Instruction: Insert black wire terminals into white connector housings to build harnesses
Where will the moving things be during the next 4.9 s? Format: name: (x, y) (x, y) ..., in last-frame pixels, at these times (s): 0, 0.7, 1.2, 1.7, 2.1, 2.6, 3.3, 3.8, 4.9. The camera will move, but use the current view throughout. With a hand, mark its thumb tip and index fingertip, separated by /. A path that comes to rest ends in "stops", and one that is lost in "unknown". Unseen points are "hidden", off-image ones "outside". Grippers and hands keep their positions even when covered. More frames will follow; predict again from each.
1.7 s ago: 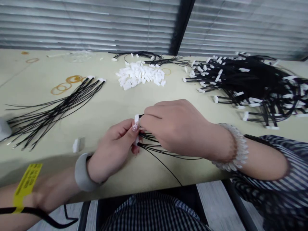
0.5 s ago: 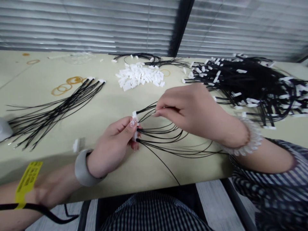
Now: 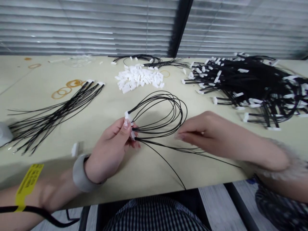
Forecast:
looped black wire harness with white connectors: (161, 122) (157, 118) (159, 125) (163, 126) (162, 124) (154, 122) (154, 136) (149, 139) (159, 130)
left hand: (133, 120)/(136, 129) (130, 119)/(135, 126) (131, 123)/(136, 130) (130, 126)/(136, 131) (129, 121)/(133, 130) (128, 122)/(132, 126) (142, 128)/(140, 136) (139, 127)/(143, 135) (135, 129)/(140, 137)
right hand: (180, 135)/(187, 147) (172, 143)/(178, 152) (162, 193)/(166, 203) (158, 161)/(170, 177) (194, 138)/(192, 137) unknown

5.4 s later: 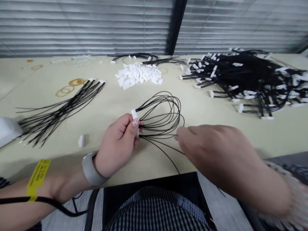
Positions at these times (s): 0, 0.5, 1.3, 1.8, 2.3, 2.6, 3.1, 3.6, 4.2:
looped black wire harness with white connectors: (160, 121) (156, 121) (153, 124) (153, 124) (153, 124) (153, 130) (154, 113) (154, 116) (162, 116)
left hand: (138, 120)/(142, 129) (136, 116)/(140, 126) (136, 118)/(141, 129) (136, 119)/(142, 129) (138, 118)/(143, 128) (138, 119)/(142, 129) (136, 116)/(138, 127) (133, 111)/(136, 120) (133, 113)/(136, 120)

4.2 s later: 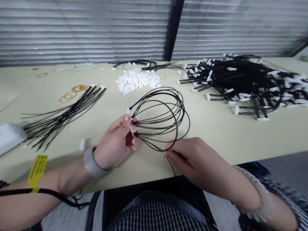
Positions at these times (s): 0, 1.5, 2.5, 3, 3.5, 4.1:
looped black wire harness with white connectors: (160, 119) (145, 121) (151, 122) (147, 128) (145, 129) hidden
left hand: (132, 116)/(135, 123) (137, 117)/(139, 126) (137, 119)/(139, 126) (139, 120)/(141, 128) (139, 119)/(140, 130) unknown
right hand: (168, 153)/(174, 164) (159, 123)/(138, 102) (158, 116)/(160, 123) (149, 121)/(152, 125) (148, 124)/(153, 127) (150, 155)/(142, 156)

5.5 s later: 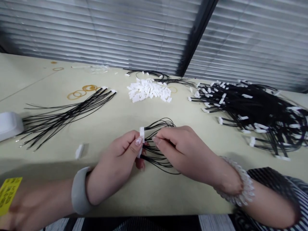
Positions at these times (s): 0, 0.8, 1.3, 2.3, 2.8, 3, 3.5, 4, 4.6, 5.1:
looped black wire harness with white connectors: (155, 149) (198, 166) hidden hidden hidden hidden hidden hidden hidden hidden
black wire bundle with one white connector: (75, 116) (75, 116) (78, 116) (59, 83) hidden hidden (204, 161) (187, 156) (190, 161) (189, 164)
small white connector housing: hidden hidden hidden hidden hidden hidden (194, 123) (155, 128) (157, 141) (156, 149)
left hand: (144, 137)/(142, 153) (158, 175)/(158, 176) (120, 92)/(113, 95) outside unknown
right hand: (159, 140)/(167, 151) (212, 105)/(202, 121) unknown

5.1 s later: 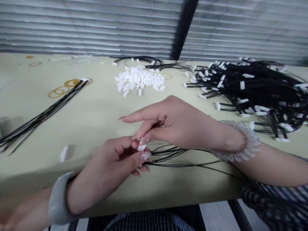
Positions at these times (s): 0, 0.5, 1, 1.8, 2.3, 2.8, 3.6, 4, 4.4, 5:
black wire bundle with one white connector: (183, 156) (181, 157) (172, 147) (174, 151) (171, 151) (167, 156) (163, 158) (160, 162) (180, 154) (161, 156)
small white connector housing: (142, 146) (136, 148) (130, 134) (131, 133) (129, 133) (135, 137) (134, 138) (134, 139) (135, 133) (132, 131)
left hand: (151, 154)/(149, 161) (145, 156)/(144, 160) (138, 145)/(140, 145) (140, 140)/(143, 146) (136, 142)/(143, 147) (141, 145)/(143, 155) (143, 147)/(144, 155) (143, 145)/(142, 161) (143, 142)/(143, 148) (141, 137)/(145, 145)
right hand: (149, 134)/(121, 123) (158, 146)/(165, 154) (175, 122)/(172, 126) (167, 125)/(166, 134) (168, 128)/(167, 136) (156, 133)/(158, 139) (154, 131)/(156, 140) (147, 133)/(149, 140) (168, 95)/(171, 98) (155, 145)/(159, 154)

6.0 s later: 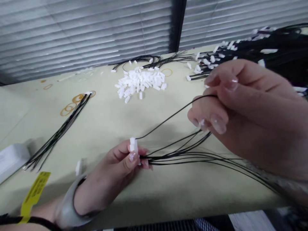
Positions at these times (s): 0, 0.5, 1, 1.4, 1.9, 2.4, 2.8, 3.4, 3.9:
black wire bundle with one white connector: (183, 153) (174, 156) (175, 156) (175, 160) (169, 164) (162, 165) (158, 166) (159, 169) (157, 166)
small white connector housing: (133, 144) (130, 141) (131, 140) (135, 143) (138, 145) (141, 149) (144, 150) (146, 152) (146, 148)
left hand: (140, 154)/(146, 152) (140, 152)/(144, 149) (138, 151)/(145, 153) (141, 153)/(148, 157) (144, 152)/(150, 156) (146, 149)/(157, 153) (148, 152)/(156, 162) (146, 150)/(151, 170) (149, 148)/(153, 163)
right hand: (214, 78)/(214, 86) (203, 120)/(183, 111) unknown

